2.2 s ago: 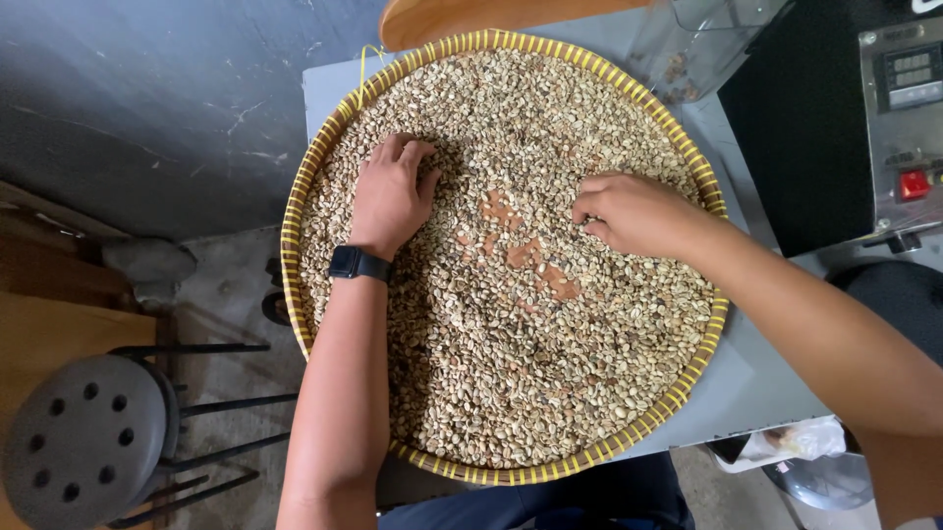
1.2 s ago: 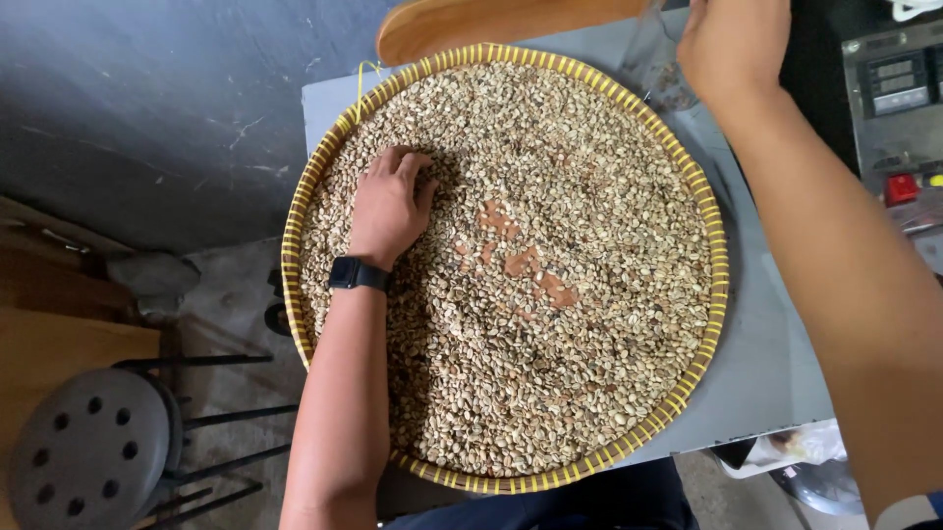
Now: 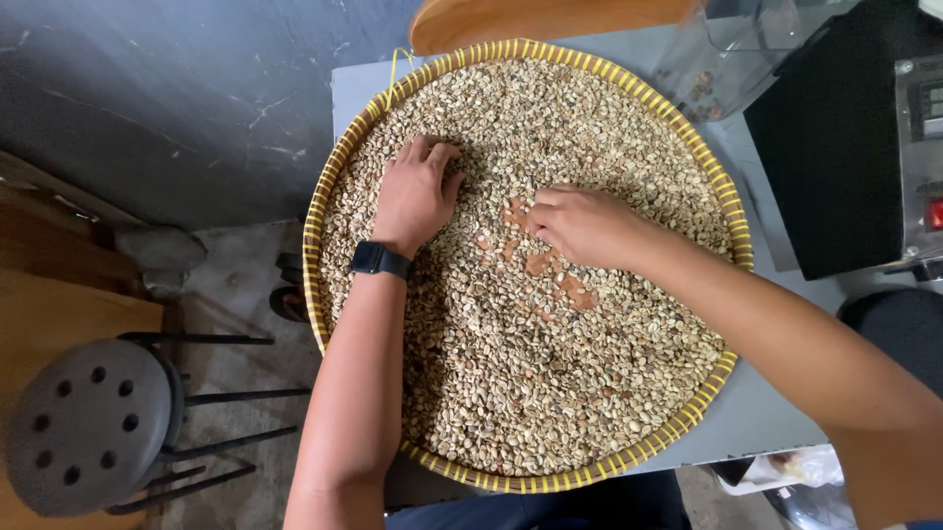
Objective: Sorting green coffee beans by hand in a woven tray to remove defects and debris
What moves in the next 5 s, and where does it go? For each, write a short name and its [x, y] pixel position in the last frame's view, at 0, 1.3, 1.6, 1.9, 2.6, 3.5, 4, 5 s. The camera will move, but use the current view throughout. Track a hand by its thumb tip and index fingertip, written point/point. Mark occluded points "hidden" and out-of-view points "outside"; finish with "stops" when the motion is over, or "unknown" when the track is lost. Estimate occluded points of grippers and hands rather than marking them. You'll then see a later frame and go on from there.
left hand: [461, 177]/[454, 158] [461, 172]/[458, 153] [460, 167]/[435, 142] stops
right hand: [542, 229]/[539, 235] [767, 6]/[758, 5] [633, 150]/[625, 146] [591, 267]/[588, 269] [581, 275]/[577, 271] [572, 263]/[566, 259] [576, 271]/[567, 267] [693, 103]/[682, 103]

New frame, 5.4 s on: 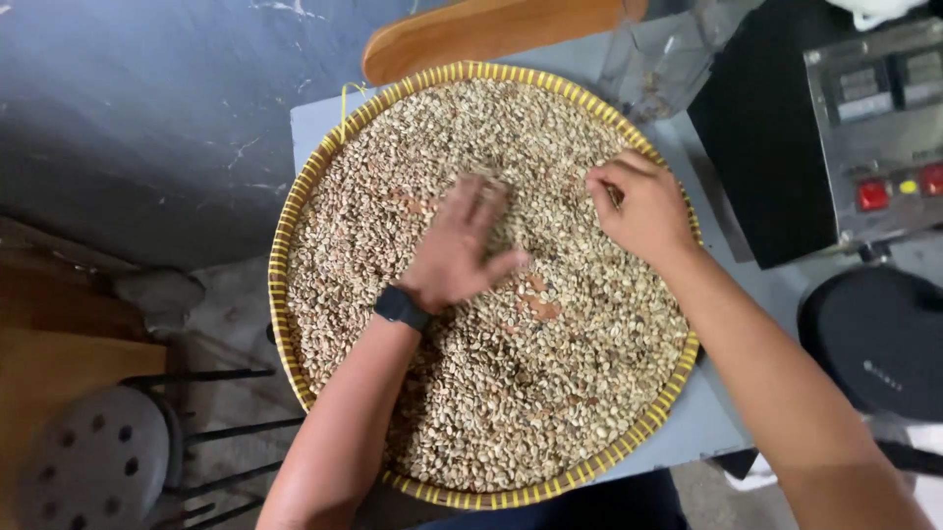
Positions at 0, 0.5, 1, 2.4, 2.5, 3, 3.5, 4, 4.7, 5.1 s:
left hand: [535, 255]/[505, 188] [631, 403]/[656, 329] [571, 290]/[589, 253] [607, 360]/[618, 267] [617, 401]/[645, 302] [587, 305]/[604, 265] [432, 183]/[420, 168] [401, 186]/[423, 166] [385, 174]/[373, 147] [384, 170]/[373, 145]
right hand: [589, 183]/[588, 179] [596, 187]/[594, 184] [597, 188]/[593, 186] [596, 189]/[592, 189] [597, 188]/[591, 189] [595, 187]/[591, 189] [586, 198]/[585, 164] [555, 211]/[577, 150] [408, 302]/[397, 246] [420, 499]/[394, 442]

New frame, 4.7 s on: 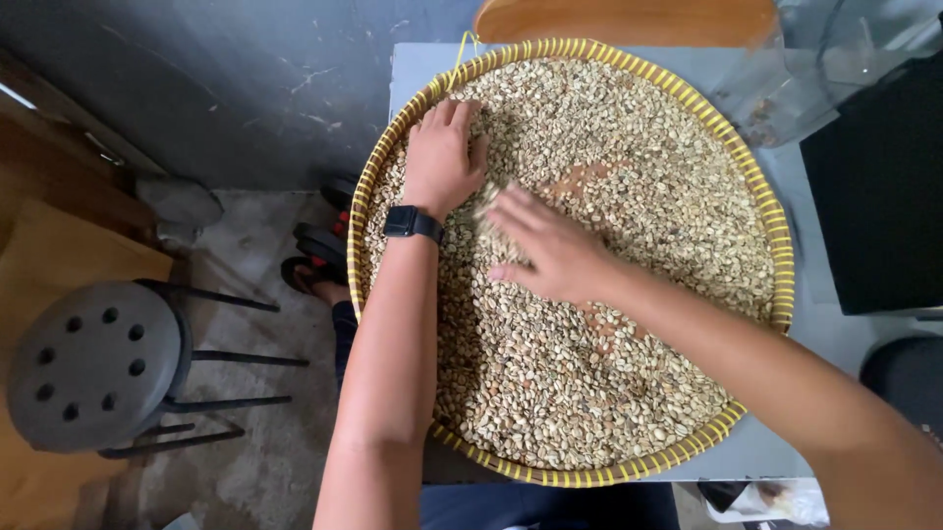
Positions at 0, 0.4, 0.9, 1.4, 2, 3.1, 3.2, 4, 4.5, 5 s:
left hand: [482, 134]/[477, 104] [482, 130]/[475, 102] [477, 127]/[475, 104] [480, 126]/[475, 101] [486, 131]/[478, 109] [535, 156]/[515, 116] [568, 183]/[537, 132] [683, 364]/[703, 331] [627, 296]/[646, 301] [538, 173]/[532, 134]
right hand: [487, 268]/[483, 210] [475, 464]/[452, 402] [485, 324]/[462, 267] [584, 191]/[584, 138] [555, 336]/[541, 259] [587, 212]/[577, 166] [605, 216]/[594, 187] [652, 197]/[654, 193] stops

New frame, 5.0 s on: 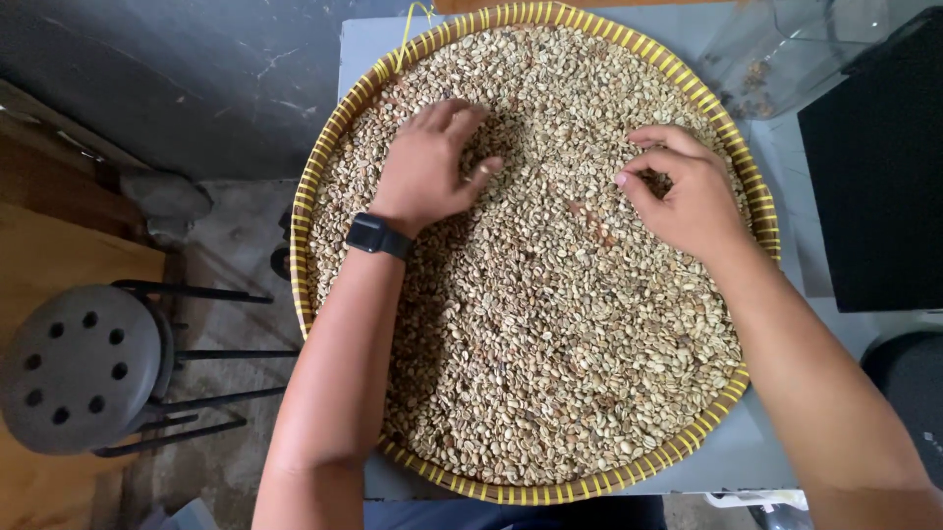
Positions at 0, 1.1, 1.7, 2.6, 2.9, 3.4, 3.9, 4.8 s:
left hand: [497, 164]/[490, 119] [649, 348]/[660, 326] [641, 334]/[648, 328] [448, 98]/[448, 90] [423, 98]/[415, 88] [416, 104]/[413, 85] [423, 106]/[419, 88] [429, 117]/[427, 95]
right hand: [625, 177]/[626, 175] [625, 171]/[626, 169] [624, 173]/[623, 171] [573, 232]/[559, 224] [565, 237]/[544, 223] [567, 238]/[562, 233] [564, 246]/[555, 239] [825, 19]/[821, 10]

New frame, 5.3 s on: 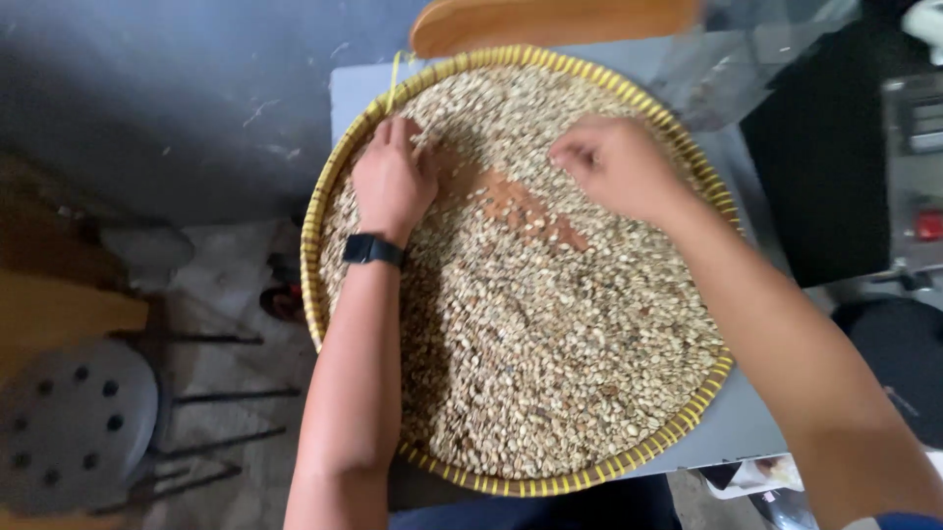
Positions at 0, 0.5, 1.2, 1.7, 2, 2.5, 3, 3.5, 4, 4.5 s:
left hand: [429, 151]/[416, 136] [420, 148]/[420, 134] [415, 151]/[420, 136] [414, 150]/[420, 138] [414, 151]/[418, 135] [420, 151]/[421, 137] [425, 154]/[426, 137] [428, 156]/[426, 140] [503, 182]/[473, 141] [629, 331]/[632, 260]
right hand: [561, 160]/[552, 158] [491, 257]/[486, 258] [478, 261]/[475, 260] [467, 260]/[461, 257] [470, 269]/[458, 268] [471, 248]/[462, 246] [761, 35]/[753, 27] [748, 66]/[742, 36] [578, 145]/[570, 120] [562, 145]/[555, 115]

